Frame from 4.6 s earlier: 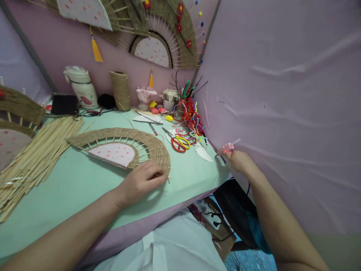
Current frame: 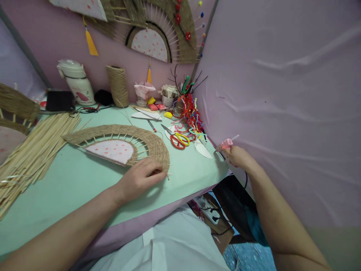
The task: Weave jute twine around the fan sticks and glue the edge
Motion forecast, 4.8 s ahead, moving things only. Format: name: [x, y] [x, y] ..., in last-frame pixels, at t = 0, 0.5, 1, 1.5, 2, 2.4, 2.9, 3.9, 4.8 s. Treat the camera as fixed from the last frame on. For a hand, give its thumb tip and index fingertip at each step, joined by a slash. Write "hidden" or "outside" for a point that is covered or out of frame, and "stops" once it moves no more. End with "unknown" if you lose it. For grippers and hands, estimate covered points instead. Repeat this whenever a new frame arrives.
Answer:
pink hot glue gun: [226, 145] [227, 145] [231, 146] [220, 160] [207, 185] [198, 191] [195, 194] [198, 192] [199, 191]
right hand: [223, 149]/[225, 157] [223, 149]/[225, 158] [225, 149]/[228, 155] [220, 163]/[217, 177] [202, 195]/[199, 195] [198, 197]/[194, 195] [196, 200]/[192, 194] [196, 196]/[196, 196] [195, 195]/[196, 198]

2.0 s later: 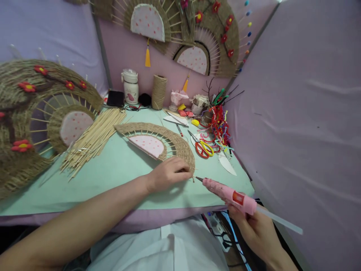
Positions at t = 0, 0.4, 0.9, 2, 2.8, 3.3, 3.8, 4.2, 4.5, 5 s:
pink hot glue gun: [234, 199] [224, 202] [219, 204] [221, 204] [223, 202] [230, 199] [238, 195] [231, 180] stops
right hand: [228, 207]/[222, 206] [224, 207]/[218, 205] [219, 210]/[215, 203] [220, 206]/[218, 207] [220, 205]/[218, 209] unknown

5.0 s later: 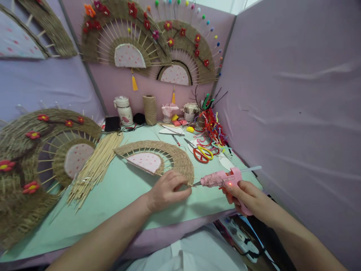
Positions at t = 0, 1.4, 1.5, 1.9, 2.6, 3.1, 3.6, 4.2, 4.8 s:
right hand: [225, 183]/[231, 200] [225, 183]/[226, 196] [225, 184]/[229, 198] [225, 184]/[238, 200] [225, 185]/[230, 200] [226, 186]/[229, 200] [225, 185]/[232, 201] [225, 185]/[235, 201] [225, 186]/[236, 200]

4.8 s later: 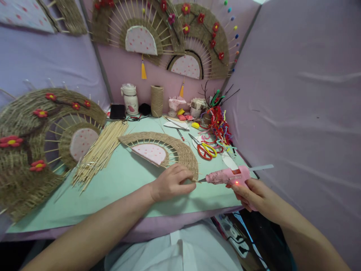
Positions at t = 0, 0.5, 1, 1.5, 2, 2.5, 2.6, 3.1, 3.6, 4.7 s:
pink hot glue gun: [235, 178] [233, 173] [238, 174] [245, 167] [236, 170] stops
left hand: [191, 185]/[194, 185] [191, 185]/[194, 185] [191, 184]/[194, 185] [190, 183]/[195, 183] [190, 179]/[191, 176] [188, 179]/[194, 177] [188, 179]/[194, 178] [189, 180]/[195, 178] [190, 181]/[195, 180] [190, 181]/[198, 179]
right hand: [230, 183]/[240, 198] [229, 179]/[240, 192] [235, 180]/[244, 193] [244, 172]/[243, 170] [234, 170]/[235, 165] [193, 184]/[191, 187] [192, 183]/[191, 188] [195, 184]/[196, 188] [198, 183]/[199, 187] [203, 181]/[201, 183]

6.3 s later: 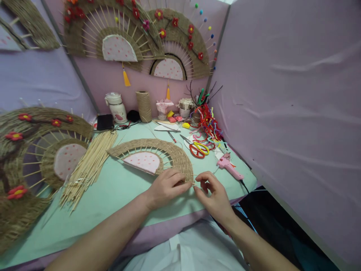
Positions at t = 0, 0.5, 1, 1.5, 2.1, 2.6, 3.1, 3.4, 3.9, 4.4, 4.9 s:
right hand: [197, 186]/[197, 183] [199, 188]/[203, 184] [195, 188]/[190, 183] [194, 185]/[190, 182] [194, 189]/[194, 181] [197, 185]/[193, 185] [197, 187]/[194, 185] [197, 189]/[194, 185] [198, 189]/[196, 185] [199, 187]/[205, 177] [192, 180]/[193, 188]

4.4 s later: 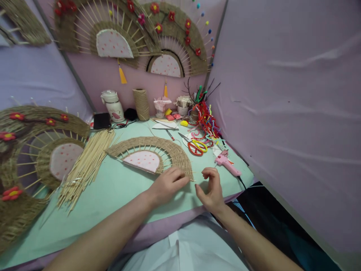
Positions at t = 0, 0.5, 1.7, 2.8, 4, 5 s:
plain woven jute fan without flowers: [150, 152] [151, 151] [150, 128] [128, 115] stops
left hand: [185, 182]/[189, 180] [184, 181]/[188, 180] [148, 146]/[147, 137] [132, 134]/[128, 126] [130, 132]/[126, 124] [132, 133]/[131, 125]
right hand: [198, 184]/[203, 174] [190, 178]/[192, 185] [205, 160]/[206, 167] [181, 131]/[181, 132] stops

